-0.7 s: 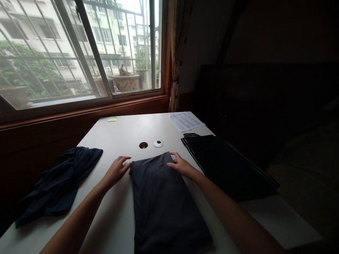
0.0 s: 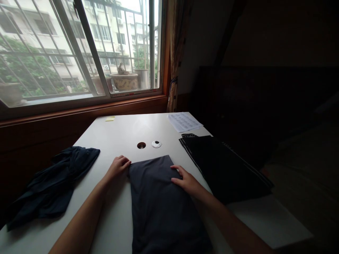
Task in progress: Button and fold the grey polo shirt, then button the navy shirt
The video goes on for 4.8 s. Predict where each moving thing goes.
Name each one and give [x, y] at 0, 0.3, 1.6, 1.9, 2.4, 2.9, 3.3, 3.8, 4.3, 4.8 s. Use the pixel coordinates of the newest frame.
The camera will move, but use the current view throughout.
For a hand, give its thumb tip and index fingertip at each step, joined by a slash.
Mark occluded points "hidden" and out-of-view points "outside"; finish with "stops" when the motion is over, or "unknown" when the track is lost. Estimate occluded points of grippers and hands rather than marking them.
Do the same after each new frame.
folded grey polo shirt: [163, 201] [170, 201] [226, 155] [225, 159] [226, 159] [228, 162] [232, 160] stops
left hand: [131, 161]/[130, 165] [138, 168]/[135, 166] [187, 128]/[182, 131] [197, 147]/[187, 147] [222, 175]/[218, 166] [217, 198]/[220, 190] [202, 195]/[212, 194] [158, 178]/[162, 178] [159, 179]/[164, 179] [159, 181]/[164, 180]
right hand: [172, 180]/[171, 168] [177, 177]/[176, 165] [239, 146]/[239, 138] [236, 153]/[239, 148] [243, 159]/[243, 151] [248, 164]/[243, 156] [200, 145]/[199, 137] [181, 156]/[180, 147] [197, 141]/[197, 138] [204, 135]/[207, 133]

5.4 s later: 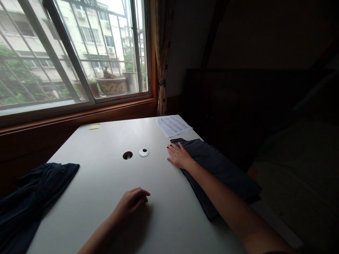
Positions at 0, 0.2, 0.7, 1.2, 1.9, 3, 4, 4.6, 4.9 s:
right hand: [168, 158]/[166, 150] [167, 160]/[163, 154] [175, 146]/[171, 143] [171, 148]/[171, 146] [192, 139]/[192, 137] [200, 141]/[201, 139] [192, 143]/[192, 140] [169, 152]/[170, 144] [166, 158]/[165, 149]

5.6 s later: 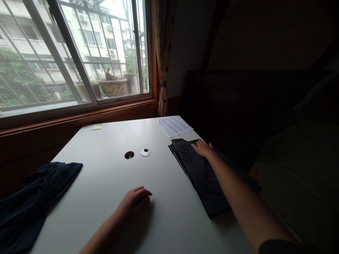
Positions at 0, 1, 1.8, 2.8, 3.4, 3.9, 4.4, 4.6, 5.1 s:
left hand: [147, 197]/[152, 196] [147, 197]/[152, 197] [147, 197]/[152, 197] [147, 198]/[152, 198] [146, 199]/[152, 199] [139, 193]/[146, 189] [95, 173]/[100, 166] [56, 182]/[48, 170] [53, 200]/[45, 187]
right hand: [192, 144]/[197, 141] [211, 164]/[209, 155] [182, 176]/[180, 162] [197, 194]/[197, 174] [195, 217]/[191, 192] [163, 185]/[160, 172] [164, 186]/[159, 176] [165, 187]/[159, 178] [165, 189]/[159, 180]

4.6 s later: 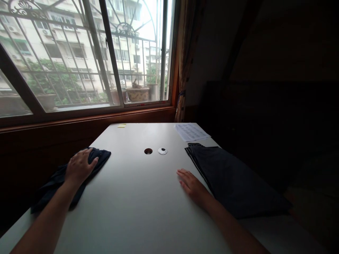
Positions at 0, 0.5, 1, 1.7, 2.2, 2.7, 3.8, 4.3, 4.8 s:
navy button-up shirt: [71, 180] [75, 178] [137, 185] [151, 194] [152, 198] [152, 200] [157, 180] [161, 182] [160, 180]
left hand: [97, 159]/[93, 149] [91, 174]/[86, 163] [139, 196]/[145, 177] [135, 185]/[142, 178] [131, 177]/[131, 167] [129, 175]/[129, 170] [119, 165]/[119, 161] [135, 178]/[130, 163] [125, 169]/[125, 161]
right hand: [181, 182]/[176, 173] [181, 184]/[175, 175] [180, 184]/[176, 172] [177, 192]/[180, 195] [178, 186]/[175, 177] [182, 181]/[178, 175] [152, 186]/[153, 173] [168, 154]/[167, 159] [180, 151]/[179, 152]

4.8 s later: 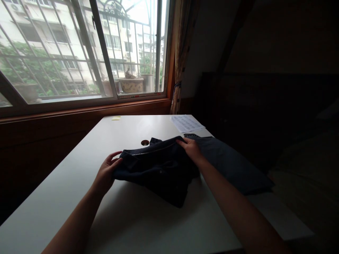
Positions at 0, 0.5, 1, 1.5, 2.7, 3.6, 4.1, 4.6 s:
navy button-up shirt: [157, 169] [155, 168] [161, 179] [151, 207] [147, 157] [149, 186] [146, 187] [143, 190]
left hand: [123, 159]/[122, 152] [116, 158]/[109, 145] [135, 177]/[132, 154] [76, 168]/[82, 140] [137, 192]/[145, 188] [95, 211]/[104, 201] unknown
right hand: [177, 140]/[176, 142] [177, 145]/[174, 143] [177, 181]/[169, 163] [219, 178]/[200, 164] [184, 177]/[178, 166] [210, 185]/[193, 174] [220, 229]/[193, 207] [183, 203]/[177, 183]

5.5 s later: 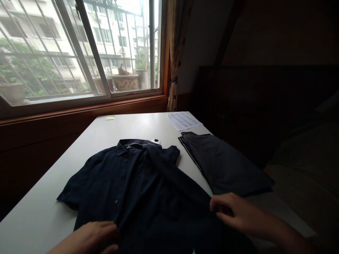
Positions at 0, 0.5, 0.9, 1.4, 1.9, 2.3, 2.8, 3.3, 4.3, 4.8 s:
navy button-up shirt: [144, 205] [142, 204] [143, 205] [147, 210] [143, 209] [139, 206] [134, 207] [134, 206] stops
right hand: [218, 212]/[214, 214] [172, 187]/[167, 175] [185, 197]/[177, 190] [181, 166]/[176, 164] [164, 154]/[164, 150] [151, 145]/[148, 141] [141, 164]/[139, 159] [144, 159]/[145, 160] stops

